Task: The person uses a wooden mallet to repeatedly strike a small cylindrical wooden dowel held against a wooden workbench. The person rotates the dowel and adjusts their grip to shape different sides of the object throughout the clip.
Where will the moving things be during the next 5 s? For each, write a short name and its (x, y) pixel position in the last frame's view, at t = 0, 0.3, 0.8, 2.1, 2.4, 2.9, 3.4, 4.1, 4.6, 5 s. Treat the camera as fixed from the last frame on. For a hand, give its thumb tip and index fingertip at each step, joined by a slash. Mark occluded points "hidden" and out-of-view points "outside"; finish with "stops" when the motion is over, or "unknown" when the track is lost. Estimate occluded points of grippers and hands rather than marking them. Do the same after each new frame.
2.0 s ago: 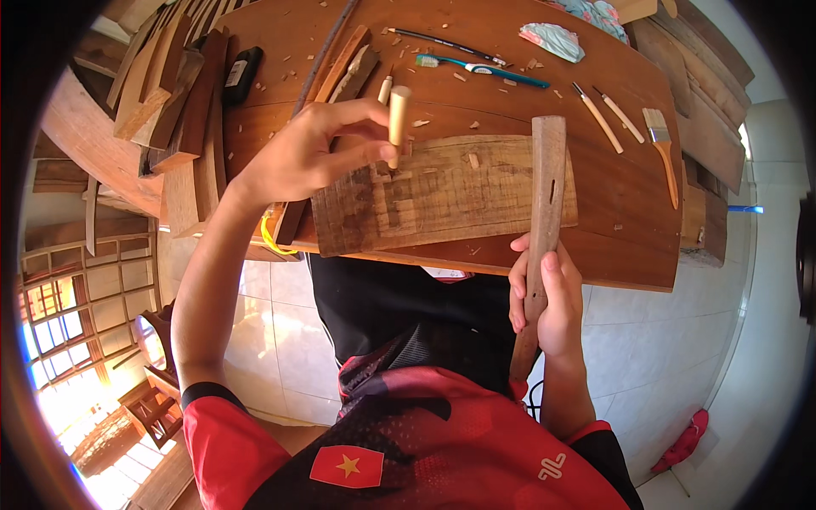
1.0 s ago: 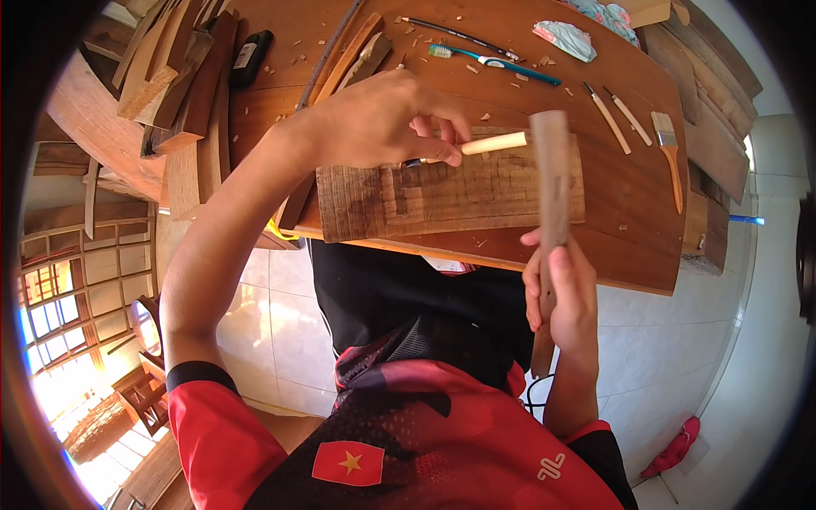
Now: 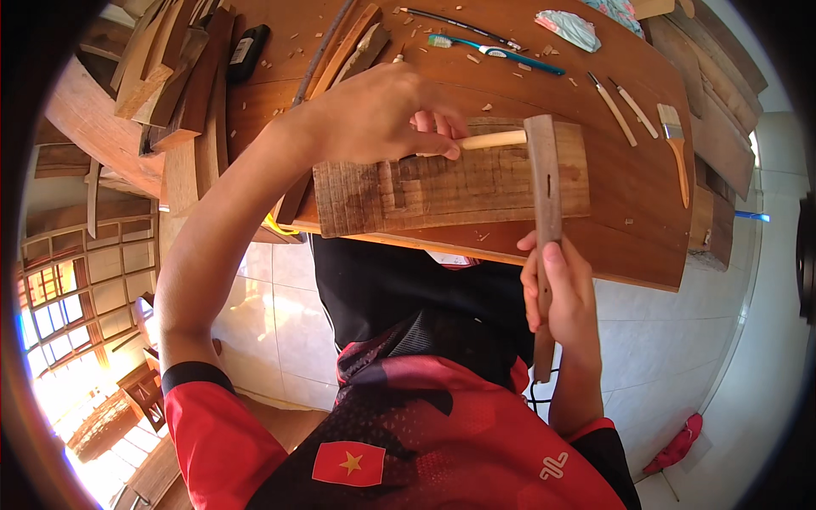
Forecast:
long wooden mallet stick: (548, 235) (559, 232) (579, 237) (552, 235) (553, 234) (536, 241) (541, 244) (554, 242) (564, 243) (545, 251)
chisel with pale cylindrical handle: (469, 143) (467, 141) (470, 143) (463, 149) (467, 147) (466, 149) (465, 152) (464, 153) (463, 156) (458, 158)
left hand: (447, 144)/(450, 134) (451, 143)/(450, 136) (448, 139)/(447, 137) (452, 149)/(446, 142) (449, 147)/(447, 140) (446, 147)/(445, 143) (446, 149)/(446, 142) (445, 148)/(444, 144) (444, 153)/(443, 146) (441, 154)/(437, 148)
right hand: (572, 235)/(535, 240) (564, 235)/(527, 245) (572, 239)/(534, 252) (559, 238)/(535, 257) (564, 236)/(539, 256) (549, 246)/(524, 266) (548, 247)/(522, 270) (555, 246)/(531, 268) (552, 251)/(530, 274) (555, 253)/(530, 275)

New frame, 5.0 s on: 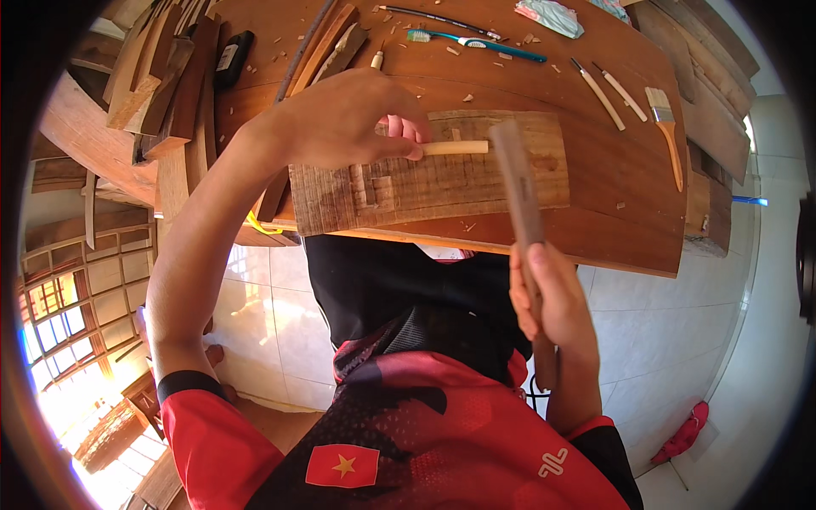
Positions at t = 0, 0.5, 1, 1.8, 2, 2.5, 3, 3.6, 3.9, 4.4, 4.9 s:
long wooden mallet stick: (529, 240) (523, 238) (528, 232) (519, 195) (531, 196) (570, 202) (566, 203) (557, 201) (553, 207) (542, 204) (540, 206)
chisel with pale cylindrical handle: (433, 149) (412, 135) (327, 65) (382, 129) (377, 120) (353, 29) (366, 97) (374, 114) (378, 109) (380, 81) (417, 107)
left hand: (415, 145)/(413, 140) (396, 144)/(400, 133) (313, 87)/(328, 104) (354, 152)/(349, 138) (349, 150)/(345, 133) (360, 75)/(335, 58) (359, 146)/(350, 116) (361, 141)/(351, 124) (367, 140)/(354, 123) (367, 94)/(360, 119) (398, 133)/(401, 111)
right hand: (538, 241)/(515, 265) (530, 246)/(511, 270) (521, 246)/(513, 264) (501, 233)/(505, 225) (510, 233)/(516, 224) (544, 227)/(555, 234) (539, 218)/(551, 226) (531, 220)/(544, 226) (528, 222)/(540, 227) (517, 224)/(528, 225) (514, 226)/(526, 229)

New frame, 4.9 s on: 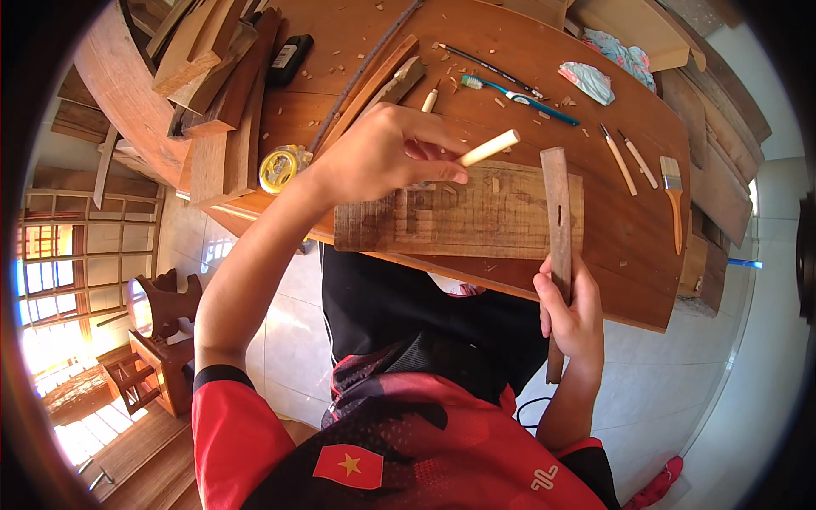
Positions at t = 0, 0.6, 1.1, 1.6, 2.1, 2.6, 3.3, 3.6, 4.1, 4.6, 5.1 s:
long wooden mallet stick: (561, 259) (563, 262) (567, 261) (573, 259) (570, 259) (565, 260) (589, 267) (552, 270) (543, 285) (551, 287) (572, 282)
chisel with pale cylindrical handle: (474, 156) (492, 171) (496, 173) (497, 176) (498, 174) (497, 178) (497, 182) (495, 182) (492, 186) stops
left hand: (455, 175)/(459, 155) (476, 188)/(486, 168) (477, 189)/(489, 171) (478, 194)/(486, 171) (482, 194)/(487, 170) (480, 192)/(486, 172) (479, 194)/(490, 176) (475, 196)/(489, 175) (476, 199)/(485, 179) (475, 200)/(484, 182) (470, 196)/(481, 179)
right hand: (538, 273)/(546, 277) (538, 277)/(547, 278) (540, 278)/(548, 277) (578, 267)/(551, 275) (573, 266)/(546, 276) (564, 271)/(541, 280) (588, 276)/(557, 279) (554, 280)/(530, 287) (549, 297)/(524, 302) (552, 298)/(523, 307) (557, 288)/(527, 298)

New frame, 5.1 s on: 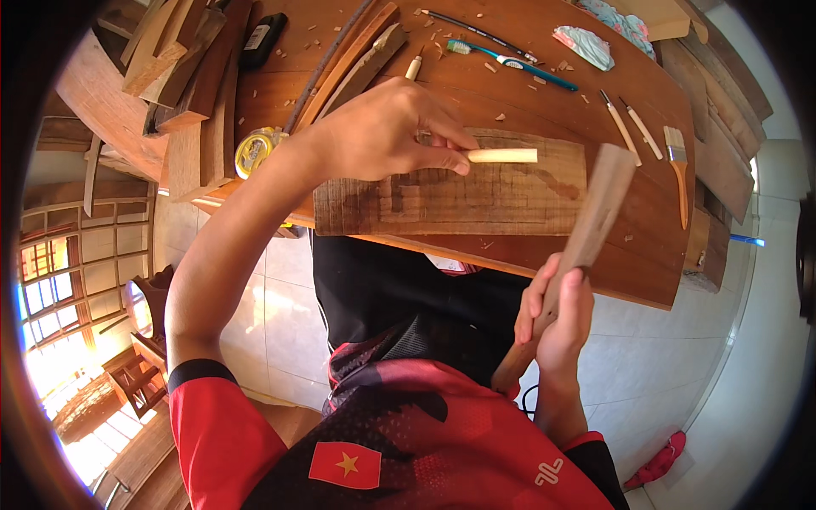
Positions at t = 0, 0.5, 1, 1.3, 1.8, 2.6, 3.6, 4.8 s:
long wooden mallet stick: (576, 259) (573, 245) (578, 242) (543, 245) (557, 245) (535, 254) (541, 256) (557, 242)
chisel with pale cylindrical handle: (482, 156) (483, 153) (482, 153) (476, 152) (473, 152) (470, 157) (463, 156) (460, 154)
left hand: (461, 168)/(472, 148) (459, 168)/(471, 146) (459, 169)/(466, 146) (454, 165)/(461, 142) (452, 164)/(460, 143) (451, 164)/(459, 147) (442, 163)/(451, 149) (438, 166)/(443, 147)
right hand: (561, 267)/(528, 276) (563, 254)/(536, 264) (562, 254)/(536, 264) (551, 252)/(527, 267) (554, 253)/(532, 267) (543, 260)/(520, 272) (536, 266)/(513, 276) (537, 247)/(515, 264)

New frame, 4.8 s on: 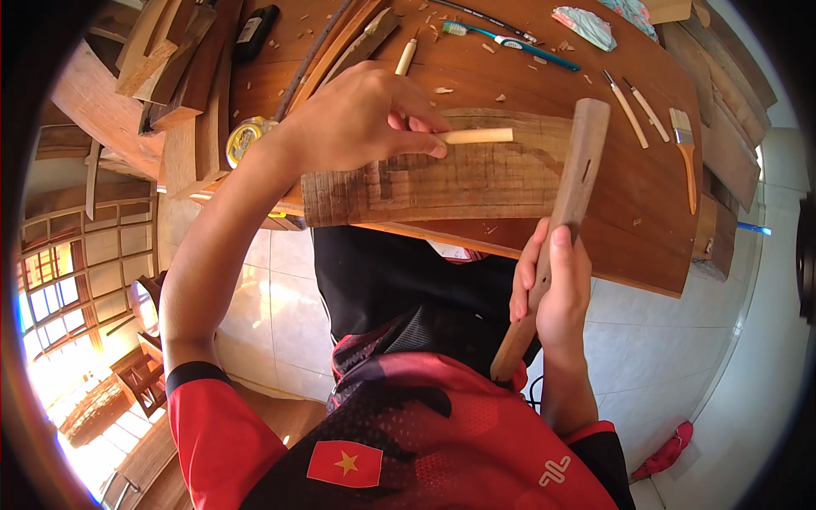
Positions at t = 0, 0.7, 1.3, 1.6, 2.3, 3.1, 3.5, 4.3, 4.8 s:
long wooden mallet stick: (562, 226) (562, 221) (573, 213) (581, 219) (584, 176) (587, 131) (586, 134) (586, 138) (596, 140)
chisel with pale cylindrical handle: (456, 136) (451, 136) (322, 128) (283, 126) (513, 179) (499, 98) (499, 108) (500, 116) (512, 120)
left hand: (434, 149)/(439, 130) (430, 148)/(426, 126) (336, 154)/(347, 136) (299, 145)/(313, 136) (481, 184)/(501, 162) (358, 162)/(375, 150) (359, 162)/(360, 154) (356, 156)/(351, 145) (332, 116)/(339, 89)
right hand: (541, 231)/(518, 250) (541, 226)/(522, 246) (568, 220)/(543, 239) (575, 229)/(560, 248) (525, 200)/(549, 189) (561, 114)/(553, 135) (561, 121)/(557, 140) (560, 126)/(556, 138) (573, 129)/(568, 138)

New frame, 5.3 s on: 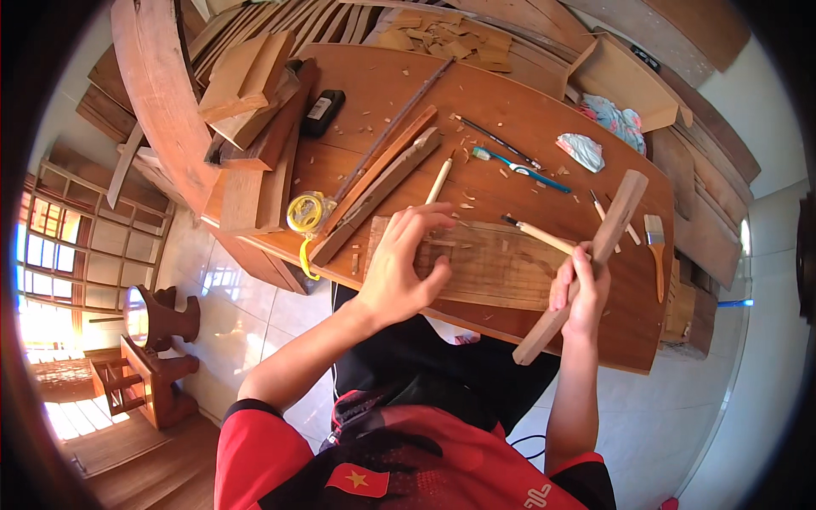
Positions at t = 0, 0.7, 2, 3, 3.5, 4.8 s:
long wooden mallet stick: (590, 259) (595, 262) (586, 261) (607, 273) (606, 270) (601, 254)
chisel with pale cylindrical handle: (541, 235) (542, 238) (529, 247) (554, 267) (550, 267) (549, 259)
carved wooden board: (472, 264) (472, 264) (478, 263) (534, 273) (531, 276) (523, 272)
left hand: (435, 257)/(443, 224) (485, 232)/(477, 201) (382, 254)/(375, 227) (459, 232)/(459, 219) (457, 232)/(456, 219) (484, 222)/(485, 213)
right hand: (577, 246)/(573, 251) (578, 251)/(577, 254) (565, 256)/(565, 260) (585, 271)/(586, 272) (582, 273)/(585, 271) (571, 269)/(578, 261)

